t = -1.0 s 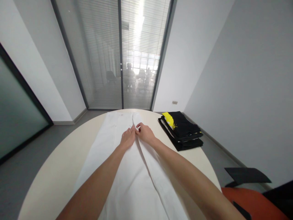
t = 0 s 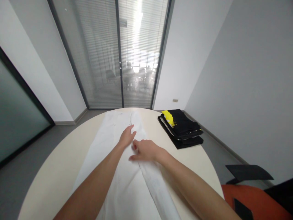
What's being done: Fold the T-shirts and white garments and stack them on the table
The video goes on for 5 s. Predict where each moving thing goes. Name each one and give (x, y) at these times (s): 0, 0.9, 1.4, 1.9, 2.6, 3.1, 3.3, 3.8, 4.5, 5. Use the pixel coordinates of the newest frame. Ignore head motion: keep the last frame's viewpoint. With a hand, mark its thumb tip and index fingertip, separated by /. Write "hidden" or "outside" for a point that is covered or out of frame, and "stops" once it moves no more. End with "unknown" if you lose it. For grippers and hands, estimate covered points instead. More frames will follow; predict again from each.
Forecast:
white garment: (128, 164) (128, 165) (128, 166) (123, 167) stops
left hand: (135, 132)/(134, 125) (136, 132)/(134, 125) (135, 133)/(134, 125) (131, 132)/(132, 125) (130, 132)/(131, 125) (130, 132)/(130, 125) (130, 132)/(130, 125) (130, 132)/(130, 125) (127, 131)/(128, 125) (127, 130)/(127, 127)
right hand: (131, 159)/(136, 149) (141, 154)/(141, 157) (146, 173)/(144, 173) (138, 184)/(129, 175) (131, 219)/(123, 203) (138, 218)/(129, 218) outside outside (132, 166)/(129, 166) (130, 152)/(129, 140)

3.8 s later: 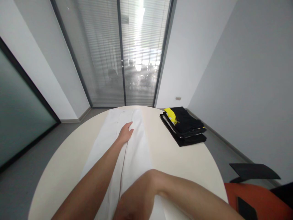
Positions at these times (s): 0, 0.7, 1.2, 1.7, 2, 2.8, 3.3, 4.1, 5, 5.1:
white garment: (125, 159) (125, 160) (124, 161) (124, 161) (119, 164) (142, 164) (143, 165) stops
left hand: (132, 129)/(132, 122) (130, 128)/(130, 122) (129, 127)/(129, 124) (120, 125)/(118, 122) (105, 131)/(103, 127) (119, 130)/(118, 125) (130, 138)/(133, 136) (135, 157)/(139, 157) (139, 160)/(143, 160) (138, 163)/(143, 163)
right hand: outside (134, 161)/(131, 161) (132, 148)/(131, 136) (138, 137)/(136, 133) (143, 135)/(146, 135) (158, 132)/(160, 132) (146, 147)/(150, 147) (151, 150)/(143, 150) (149, 155)/(143, 155) (150, 155)/(143, 156)

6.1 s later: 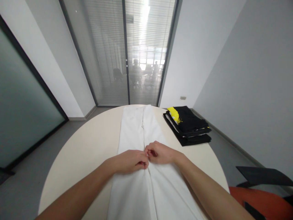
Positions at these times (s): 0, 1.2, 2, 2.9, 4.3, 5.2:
white garment: (148, 170) (142, 157) (144, 164) (144, 161) (141, 157) (139, 172)
left hand: (142, 167)/(145, 172) (150, 196)/(151, 196) (153, 216)/(154, 217) (134, 142)/(137, 137) (125, 132)/(123, 125) (124, 132)/(124, 125)
right hand: (152, 158)/(146, 159) (151, 166)/(147, 166) (150, 158)/(145, 157) (145, 145)/(142, 140) (140, 127)/(141, 126) (130, 171)/(122, 156)

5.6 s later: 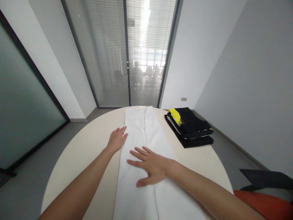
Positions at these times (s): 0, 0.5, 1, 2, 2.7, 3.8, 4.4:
white garment: (142, 173) (145, 155) (139, 161) (139, 161) (140, 158) (142, 161) (143, 165)
right hand: (140, 187)/(127, 161) (139, 218)/(120, 183) (134, 138)/(133, 137) (138, 120)/(135, 119) (144, 117)/(144, 112) (146, 134)/(139, 134) (142, 141)/(140, 132)

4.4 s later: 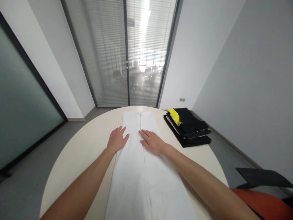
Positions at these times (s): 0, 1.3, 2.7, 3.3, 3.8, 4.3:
white garment: (143, 164) (144, 161) (141, 162) (142, 161) (143, 146) (144, 142)
left hand: (128, 134)/(125, 127) (133, 135)/(128, 129) (130, 145)/(132, 140) (131, 147)/(133, 142) (133, 148)/(134, 142) (132, 140)/(130, 138)

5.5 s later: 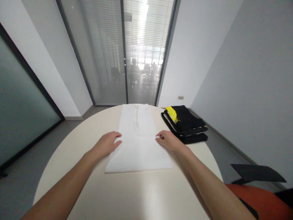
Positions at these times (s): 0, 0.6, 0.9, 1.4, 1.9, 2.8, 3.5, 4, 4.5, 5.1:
white garment: (138, 139) (140, 159) (140, 156) (139, 145) (140, 166) (139, 161) (140, 169) stops
left hand: (121, 140)/(122, 137) (114, 160)/(116, 158) (119, 149)/(119, 147) (122, 134)/(122, 130) (117, 154)/(121, 148) (121, 136)/(121, 129) (117, 132)/(118, 127) (120, 138)/(121, 133) (117, 130)/(116, 125) (121, 131)/(120, 126)
right hand: (157, 139)/(157, 138) (167, 159)/(166, 159) (165, 149)/(165, 146) (157, 136)/(155, 131) (163, 154)/(159, 147) (156, 135)/(154, 129) (159, 129)/(157, 126) (156, 137)/(155, 133) (159, 130)/(157, 127) (157, 128)/(157, 125)

